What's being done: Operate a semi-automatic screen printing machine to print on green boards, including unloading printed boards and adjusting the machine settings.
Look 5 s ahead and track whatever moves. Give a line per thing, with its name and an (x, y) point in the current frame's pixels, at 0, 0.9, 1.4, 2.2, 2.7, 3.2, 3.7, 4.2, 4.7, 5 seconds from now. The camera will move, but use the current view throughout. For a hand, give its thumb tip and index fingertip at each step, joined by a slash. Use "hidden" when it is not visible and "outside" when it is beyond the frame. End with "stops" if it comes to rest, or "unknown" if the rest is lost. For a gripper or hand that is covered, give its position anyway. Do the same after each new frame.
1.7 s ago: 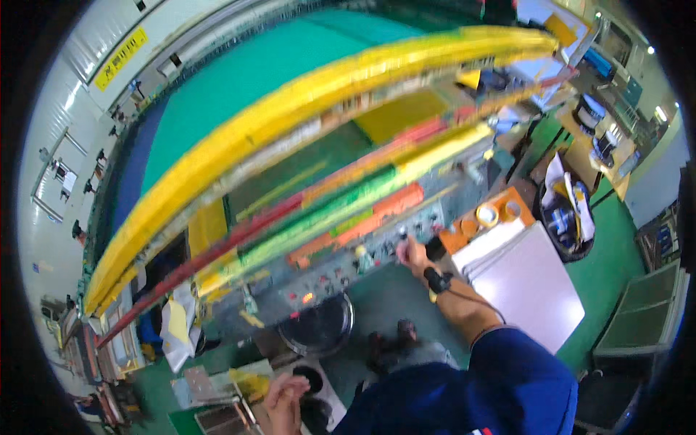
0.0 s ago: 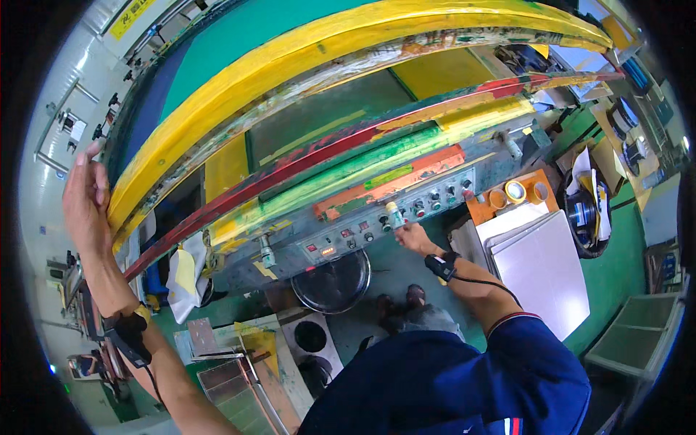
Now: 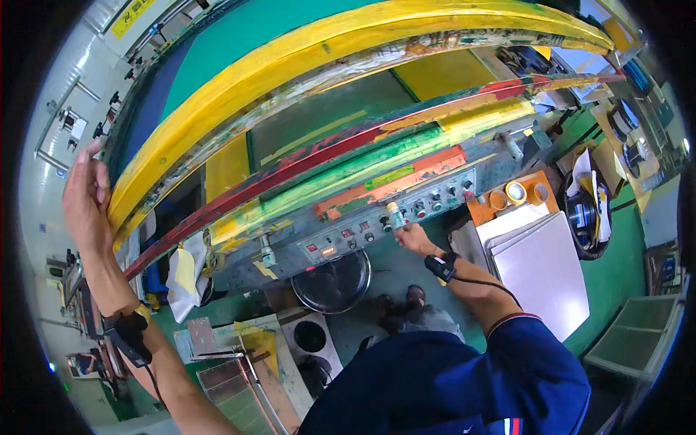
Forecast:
right hand: (395, 229)/(398, 236) (386, 223)/(389, 233) (386, 222)/(389, 233) (385, 220)/(387, 231) (399, 225)/(399, 235) (444, 214)/(446, 222) (437, 216)/(445, 209) (434, 217)/(440, 208) (433, 223)/(440, 214) (434, 220)/(443, 207)

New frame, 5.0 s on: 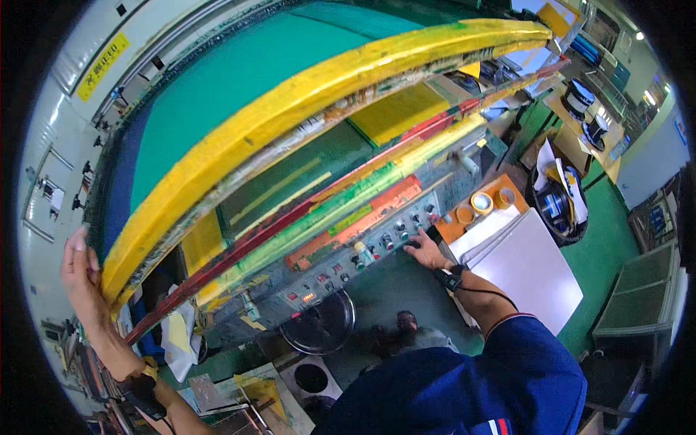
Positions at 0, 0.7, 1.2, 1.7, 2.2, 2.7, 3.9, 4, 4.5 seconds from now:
silver L-shaped hex key: hidden hidden hidden (482, 148) (482, 148) (482, 148) (478, 140) (480, 136) (496, 127)
left hand: (82, 240)/(87, 227) (90, 223)/(95, 204) (73, 272)/(67, 251) (81, 230)/(88, 225) (86, 234)/(91, 229) (92, 229)/(98, 225) (76, 240)/(83, 236) (79, 239)/(84, 235) (86, 240)/(92, 242)
right hand: (405, 250)/(412, 236) (455, 227)/(453, 232) (441, 211)/(439, 215) (485, 163)/(482, 168) (476, 156)/(475, 161) (472, 158)/(470, 165) (470, 160)/(467, 156) (474, 160)/(471, 154) (485, 148)/(481, 138)

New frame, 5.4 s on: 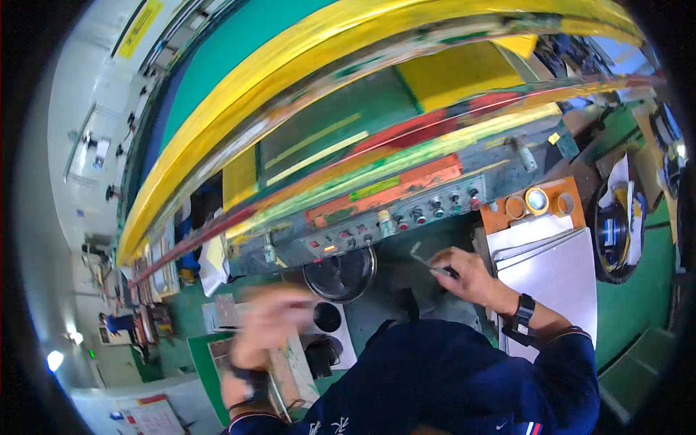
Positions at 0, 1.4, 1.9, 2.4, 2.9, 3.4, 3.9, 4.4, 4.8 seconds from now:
silver L-shaped hex key: (422, 259) (308, 325) (311, 322) (312, 316) (314, 319) (329, 327) (312, 329) (252, 271) (353, 63)
left hand: (281, 308)/(284, 297) (306, 322)/(315, 327) (308, 318)/(318, 321) (313, 315)/(321, 315) (316, 319)/(321, 322) (334, 327)/(338, 325) (315, 339)/(316, 334) (250, 281)/(255, 276) (318, 82)/(321, 83)
right hand: (436, 276)/(436, 266) (434, 230)/(448, 210) (438, 228)/(450, 212) (448, 248)/(458, 236) (417, 269)/(422, 256) (344, 328)/(342, 321) (376, 269)/(384, 240) (401, 262)/(405, 251) (544, 131)/(541, 143)

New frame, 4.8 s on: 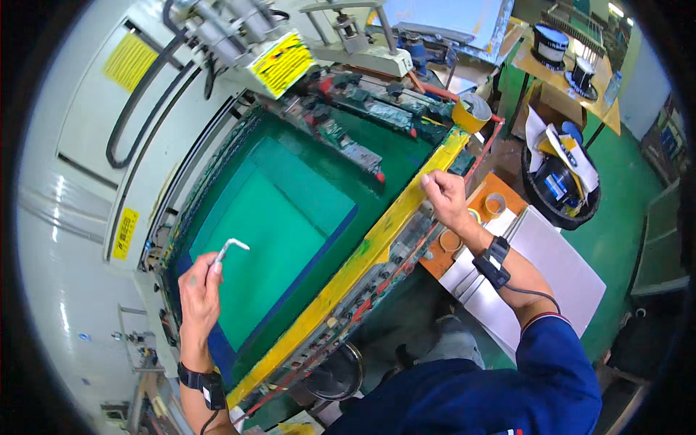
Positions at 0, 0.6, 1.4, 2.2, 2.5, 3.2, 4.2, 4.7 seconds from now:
silver L-shaped hex key: (227, 247) (260, 121) (284, 103) (284, 106) (285, 106) (273, 110) (276, 107) (467, 217)
left hand: (216, 265)/(220, 262) (248, 127)/(247, 123) (270, 110)/(270, 107) (272, 116)/(272, 109) (274, 118)/(273, 115) (267, 115)/(255, 132) (269, 122)/(266, 144) (459, 240)/(457, 225)
right hand: (422, 179)/(425, 190) (417, 162)/(423, 171) (425, 162)/(431, 169) (425, 161)/(432, 168) (423, 157)/(431, 166) (399, 156)/(412, 167) (411, 186)/(415, 185) (475, 208)/(469, 217)

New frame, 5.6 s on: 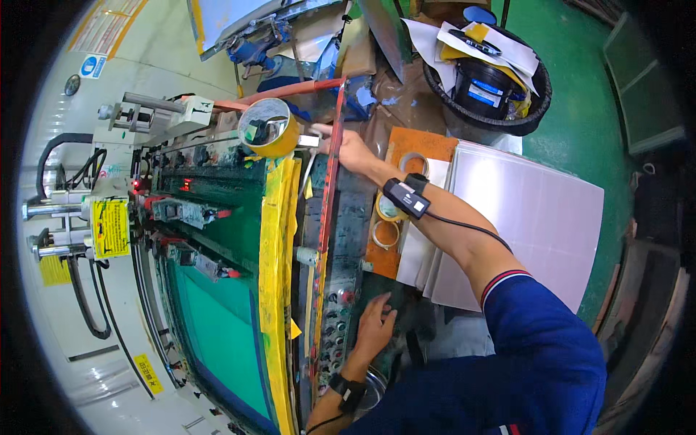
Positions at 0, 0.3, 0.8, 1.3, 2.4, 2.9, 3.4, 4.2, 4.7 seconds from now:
left hand: (394, 311)/(388, 293) (394, 314)/(389, 298) (394, 319)/(388, 302) (413, 381)/(399, 374) outside outside outside outside outside
right hand: (320, 146)/(315, 128) (309, 163)/(310, 153) (305, 171)/(313, 153) (393, 187)/(391, 172) outside outside outside outside outside

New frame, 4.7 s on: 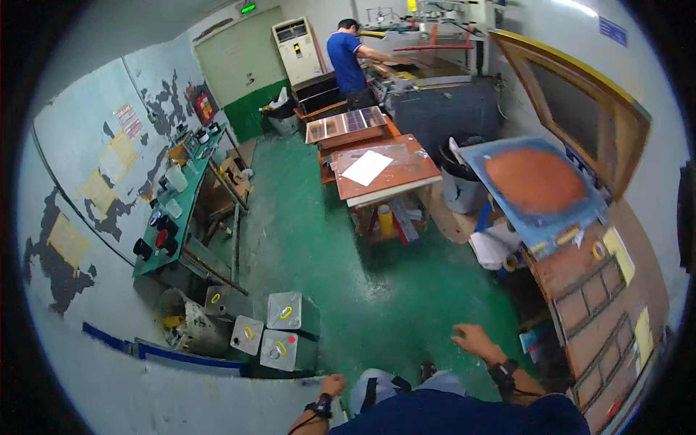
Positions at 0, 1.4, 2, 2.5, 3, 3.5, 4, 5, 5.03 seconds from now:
left hand: (342, 382)/(342, 381) (328, 142)/(329, 145) (326, 139)/(325, 143) (309, 79)/(314, 78) (312, 74)/(315, 77) (337, 74)/(338, 77) (347, 92)/(347, 94) stops
right hand: (452, 341)/(453, 331) (359, 199)/(366, 201) (335, 194)/(341, 198) (345, 194)/(351, 197) (344, 194)/(350, 197) (331, 193)/(335, 197) (325, 185)/(329, 190) (326, 176)/(327, 182) (326, 176)/(327, 182)

